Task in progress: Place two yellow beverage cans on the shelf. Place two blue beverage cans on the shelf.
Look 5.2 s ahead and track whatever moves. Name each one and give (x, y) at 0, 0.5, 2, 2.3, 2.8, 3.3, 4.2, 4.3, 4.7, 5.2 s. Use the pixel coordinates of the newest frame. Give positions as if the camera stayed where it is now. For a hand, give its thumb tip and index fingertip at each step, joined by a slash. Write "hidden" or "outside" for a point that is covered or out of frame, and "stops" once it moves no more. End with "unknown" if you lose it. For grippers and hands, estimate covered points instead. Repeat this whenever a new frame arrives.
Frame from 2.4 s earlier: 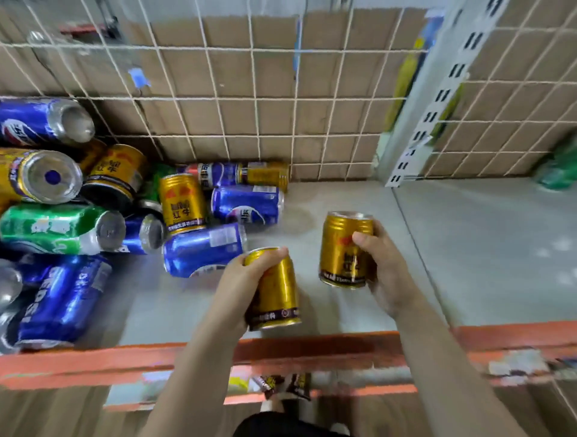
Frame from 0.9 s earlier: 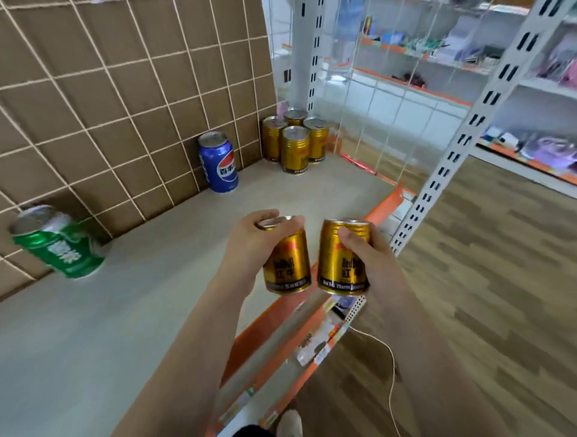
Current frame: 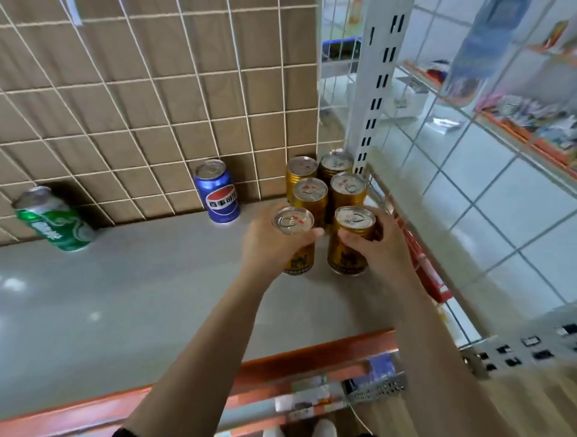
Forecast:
gold Red Bull can: (295, 240) (314, 234) stops
left hand: (330, 225)/(303, 212) (328, 240)/(297, 212) (188, 329)/(166, 294) outside outside outside outside outside outside outside
right hand: (336, 230)/(354, 204) (344, 232)/(361, 198) (267, 319)/(291, 283) outside/(50, 371) outside outside outside outside outside outside

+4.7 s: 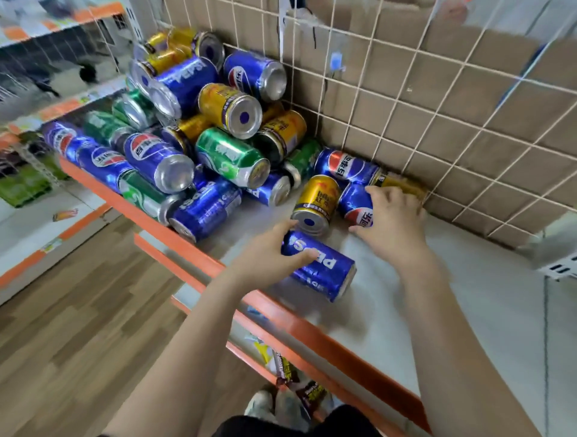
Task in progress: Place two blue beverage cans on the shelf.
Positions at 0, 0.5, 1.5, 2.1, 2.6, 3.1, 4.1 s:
blue Pepsi can: (318, 265) (325, 269) outside outside outside outside outside
blue Pepsi can: (361, 207) (379, 238) outside outside outside outside outside
left hand: (316, 251)/(300, 219) (313, 276)/(310, 233) unknown
right hand: (350, 226)/(370, 185) (358, 239)/(381, 232) unknown

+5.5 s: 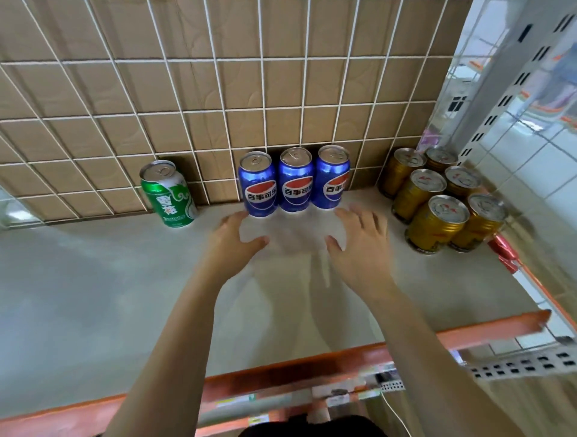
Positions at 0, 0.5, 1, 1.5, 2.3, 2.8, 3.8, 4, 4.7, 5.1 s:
left hand: (268, 233)/(246, 205) (223, 361)/(191, 320) outside outside outside unknown
right hand: (328, 233)/(338, 204) (281, 336)/(284, 298) outside outside outside outside outside outside outside outside

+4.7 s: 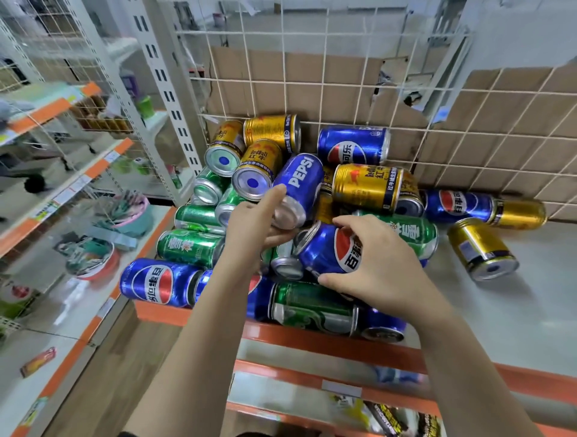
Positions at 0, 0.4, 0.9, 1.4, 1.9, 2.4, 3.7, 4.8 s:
blue Pepsi can: (296, 189) (294, 214) (382, 336) outside outside outside outside outside
blue Pepsi can: (332, 250) (348, 262) (456, 357) outside outside hidden outside outside
left hand: (286, 189)/(282, 207) (275, 263)/(300, 226) (419, 344)/(425, 309) outside outside unknown
right hand: (313, 273)/(329, 212) (315, 248)/(338, 217) (429, 316)/(463, 294) outside unknown

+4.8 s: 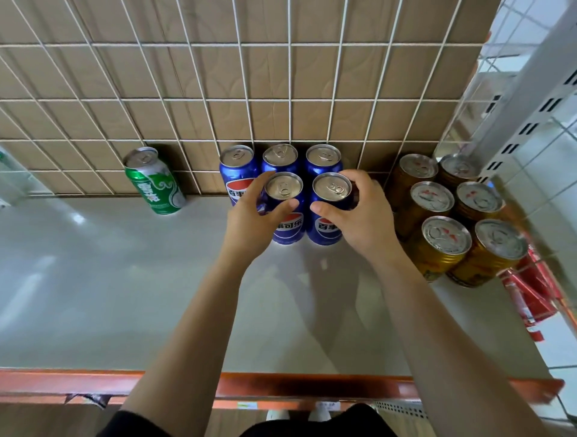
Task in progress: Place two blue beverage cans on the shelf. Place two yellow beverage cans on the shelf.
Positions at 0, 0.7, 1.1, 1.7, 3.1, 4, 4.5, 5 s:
left hand: (294, 198)/(275, 171) (287, 245)/(251, 209) (197, 307)/(171, 274) outside outside outside outside outside
right hand: (313, 201)/(338, 173) (310, 247)/(337, 210) (240, 308)/(262, 273) outside outside outside outside outside

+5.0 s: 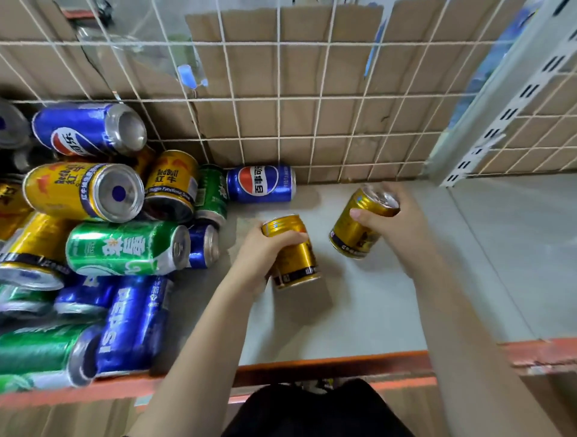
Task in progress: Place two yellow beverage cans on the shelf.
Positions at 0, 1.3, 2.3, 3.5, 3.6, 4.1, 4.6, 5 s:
gold Red Bull can: (290, 251) outside outside outside outside outside outside outside
gold Red Bull can: (362, 222) outside outside outside outside outside outside outside
left hand: (314, 238)/(288, 222) outside outside outside outside outside outside outside
right hand: (346, 214)/(370, 182) outside outside outside outside outside outside outside

